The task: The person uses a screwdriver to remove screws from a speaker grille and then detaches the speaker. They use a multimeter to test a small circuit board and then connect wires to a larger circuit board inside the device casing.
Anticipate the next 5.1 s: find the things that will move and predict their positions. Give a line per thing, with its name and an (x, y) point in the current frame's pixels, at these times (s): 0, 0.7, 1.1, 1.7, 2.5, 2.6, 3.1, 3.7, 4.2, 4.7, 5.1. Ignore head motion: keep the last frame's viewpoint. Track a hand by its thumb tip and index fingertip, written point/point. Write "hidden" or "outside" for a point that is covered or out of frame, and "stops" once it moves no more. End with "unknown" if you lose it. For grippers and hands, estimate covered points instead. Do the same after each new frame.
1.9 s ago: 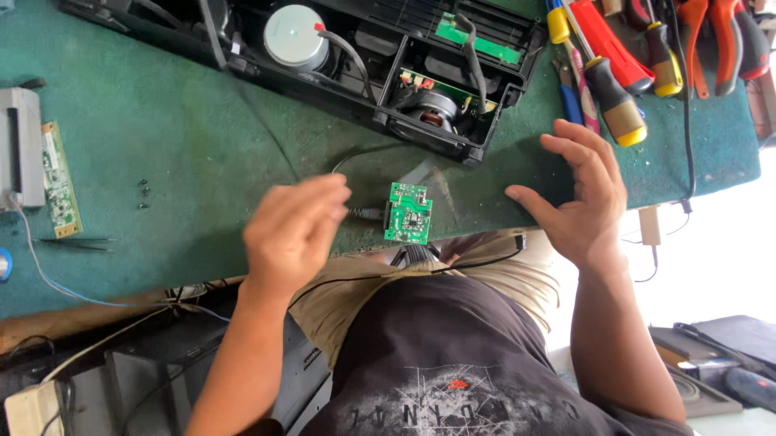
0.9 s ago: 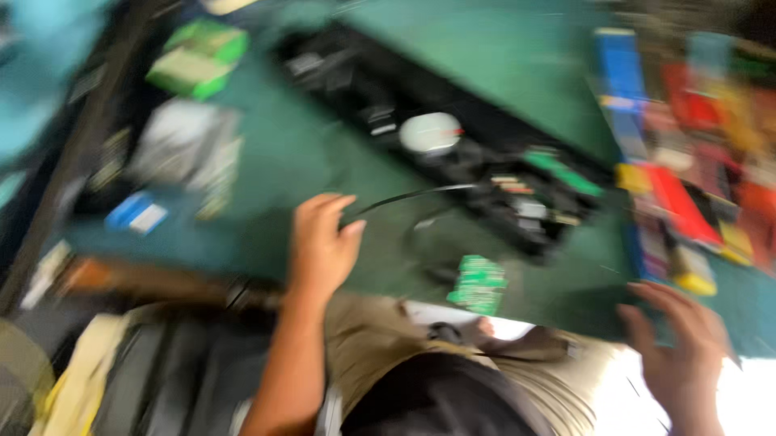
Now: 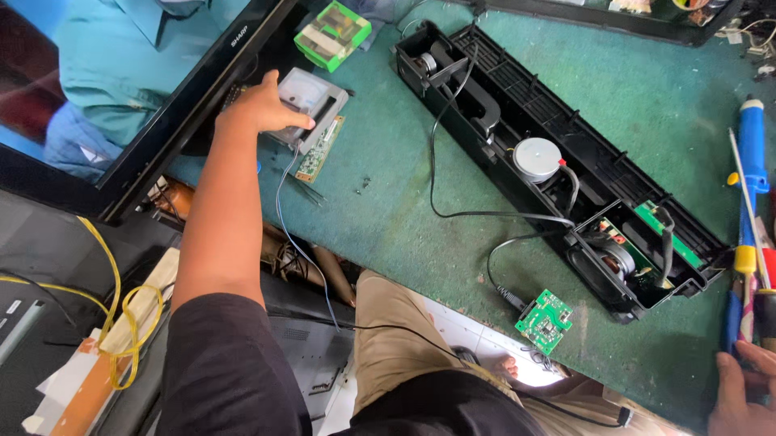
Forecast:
grey analog multimeter: (308, 109) (391, 180) (415, 281) (445, 242) (445, 242) (445, 242) (445, 242) (445, 242) (451, 243) stops
left hand: (311, 126)/(272, 71) (396, 205)/(359, 130) (426, 298)/(392, 241) (448, 343)/(436, 316) (418, 363)/(430, 382) (416, 365)/(430, 381) (426, 338)/(422, 350) (445, 273)/(422, 261) (445, 260)/(418, 262) (437, 258)/(409, 262) (436, 260)/(412, 249)
right hand: (723, 356)/(739, 347) (475, 417)/(487, 347) (420, 415)/(409, 348) (485, 366)/(466, 362) outside outside outside (662, 369)/(636, 374) (469, 302)/(460, 292) (466, 295)/(462, 297) (466, 292)/(464, 301)

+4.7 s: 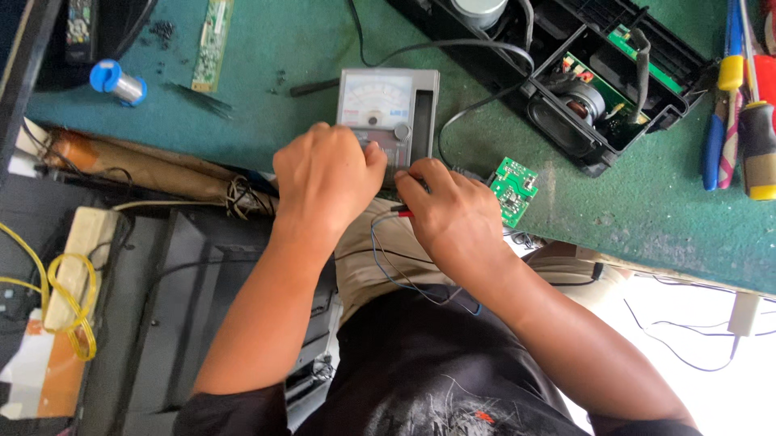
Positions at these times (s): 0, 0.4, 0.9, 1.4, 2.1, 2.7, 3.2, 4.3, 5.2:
red test probe: (404, 213) (406, 210) (410, 211) (414, 212) (408, 212) (496, 317) hidden (591, 269) (587, 255)
black test probe: (399, 208) (401, 205) hidden hidden hidden hidden hidden (425, 241) (355, 175)
left hand: (375, 150)/(345, 163) (373, 152)/(345, 146) (374, 152)/(360, 151) (356, 100)/(363, 98) (363, 143)/(379, 154) (385, 165)/(384, 152) (478, 293)/(491, 287) (454, 234)/(449, 221) (378, 150)/(361, 142)
right hand: (411, 184)/(407, 187) (410, 180)/(410, 191) (416, 184)/(413, 192) (420, 190)/(405, 182) (423, 187)/(405, 175) (455, 308)/(436, 260) (488, 360)/(493, 286) (578, 259)/(585, 252) (569, 250)/(575, 242)

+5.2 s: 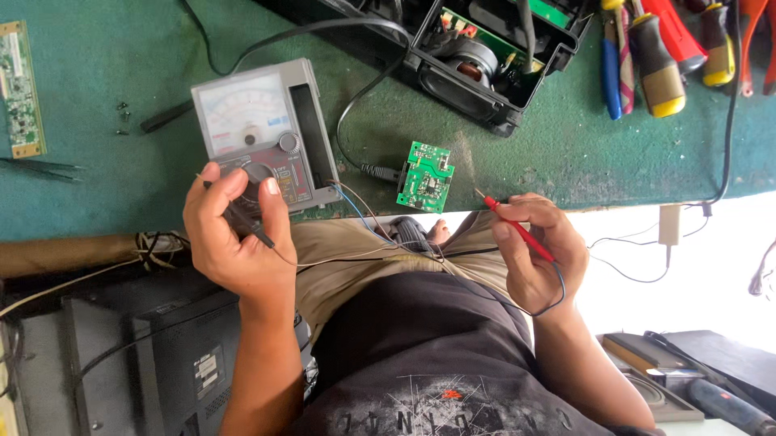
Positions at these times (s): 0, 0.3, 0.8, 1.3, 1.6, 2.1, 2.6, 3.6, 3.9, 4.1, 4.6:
red test probe: (519, 228) (514, 228) (507, 228) (497, 223) (491, 223) (486, 224) (486, 224) (494, 211) (506, 260) (449, 287) (346, 276)
black test probe: (246, 220) (245, 214) (345, 282) (385, 230) (387, 234) (395, 235) (395, 233) (403, 227) (366, 297) (311, 296) (299, 292)
left hand: (265, 182)/(240, 180) (260, 182)/(246, 178) (374, 256)/(378, 227) (410, 220)/(407, 207) (416, 220)/(416, 212) (425, 215)/(425, 207) (427, 215)/(428, 208) (423, 221)/(430, 208) (380, 294)/(383, 282) (320, 300)/(319, 288) (224, 268)/(228, 261)
right hand: (500, 227)/(504, 216) (490, 227)/(500, 214) (485, 227)/(488, 214) (472, 217)/(474, 210) (468, 213)/(470, 208) (468, 212)/(469, 208) (469, 213)/(469, 209) (479, 211)/(474, 206) (489, 272)/(485, 266) (422, 316)/(411, 298) (351, 320)/(327, 310)

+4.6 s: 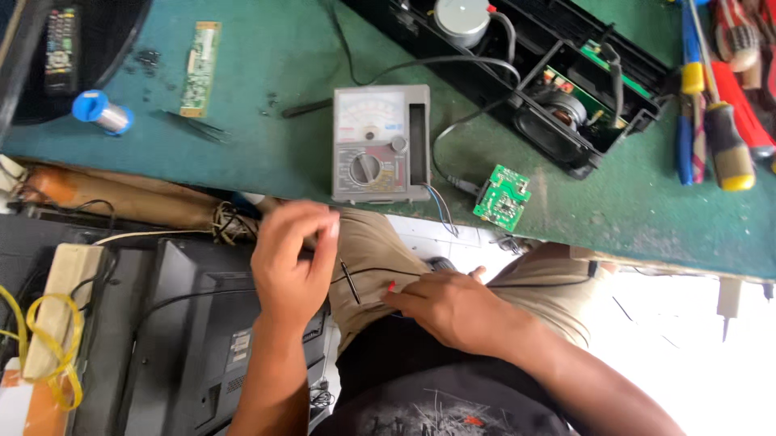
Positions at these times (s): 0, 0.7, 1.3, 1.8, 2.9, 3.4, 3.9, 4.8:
small green circuit board: (502, 197) (502, 197) (524, 216) (534, 208) (537, 205) (542, 211) (543, 207) (699, 111)
black power cord: (436, 61) (436, 61) (436, 52) (440, 41) (476, 117) (351, 41) outside (246, 60)
left hand: (333, 225)/(336, 221) (379, 185)/(376, 165) (493, 211)/(491, 204) (489, 197)/(485, 191) (445, 20)/(440, 27) unknown
right hand: (408, 311)/(388, 296) (488, 248)/(550, 145) (507, 244)/(559, 161) (517, 243)/(566, 162) (538, 247)/(581, 170) (542, 253)/(580, 174) (538, 249)/(579, 173) (682, 157)/outside

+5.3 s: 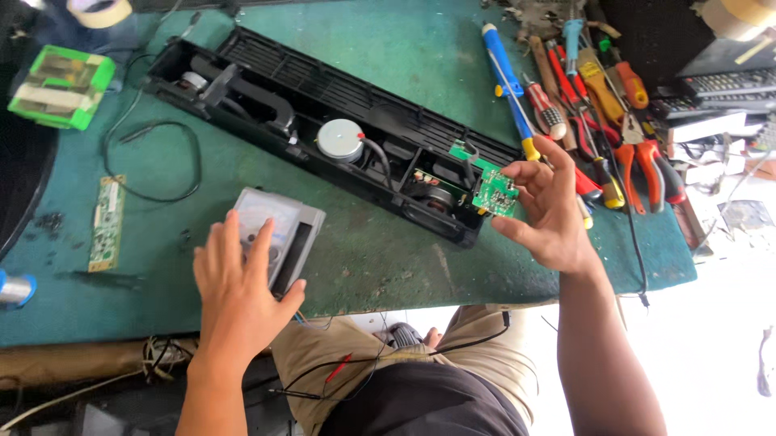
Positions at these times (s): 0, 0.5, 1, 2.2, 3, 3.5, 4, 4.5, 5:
small green circuit board: (495, 194) (499, 174) (488, 185) (537, 182) (447, 115) stops
grey analog multimeter: (276, 242) (249, 247) stops
long black speaker casing: (321, 145) (321, 145) (340, 152) (320, 160) (302, 171) (313, 169) (342, 167) (342, 182) (340, 178)
long black speaker cover: (364, 103) (364, 103) (364, 103) (364, 103) (356, 128) (372, 124) (410, 134) (410, 159) (418, 163)
grey foam-wrapped cable with red connector: (382, 159) (382, 159) (382, 159) (382, 159) (382, 159) (382, 159) (382, 159) (382, 159) (343, 207)
left hand: (301, 281)/(268, 225) (425, 240)/(395, 214) (422, 221)/(351, 197) (423, 267)/(347, 228) (425, 264)/(346, 222) (420, 266)/(347, 220) (407, 300)/(354, 230) (382, 263)/(339, 220) (340, 212)/(328, 175)
right hand: (496, 221)/(534, 143) (494, 203)/(533, 143) (501, 212)/(535, 129) (531, 212)/(579, 144) (454, 193)/(462, 160) (480, 185)/(483, 158) (500, 217)/(504, 191) (506, 275)/(499, 218) (498, 279)/(507, 221)

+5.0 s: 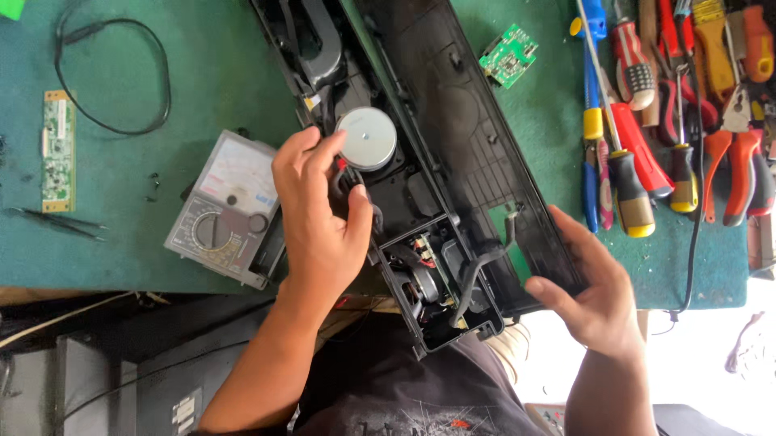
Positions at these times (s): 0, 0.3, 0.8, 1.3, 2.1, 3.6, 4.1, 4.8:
small green circuit board: (508, 56) (508, 56) (508, 56) (494, 55) (452, 121) (407, 174) (401, 178) (404, 179)
long black speaker cover: (461, 127) (442, 127) (443, 118) stops
grey foam-wrapped cable with red connector: (358, 188) (341, 201) (349, 218) (339, 227) (340, 203) (380, 238) stops
left hand: (352, 187)/(341, 139) (349, 192)/(334, 164) (329, 217)/(330, 214) (312, 218)/(327, 200) (344, 210)/(345, 174) (423, 218)/(386, 156) (423, 220)/(380, 157) (422, 220)/(381, 160)
right hand: (532, 285)/(556, 213) (538, 285)/(551, 216) (545, 231)/(543, 202) (462, 79)/outside (476, 174)/outside (554, 230)/(552, 226) (535, 228)/(526, 219) (547, 228)/(531, 212)

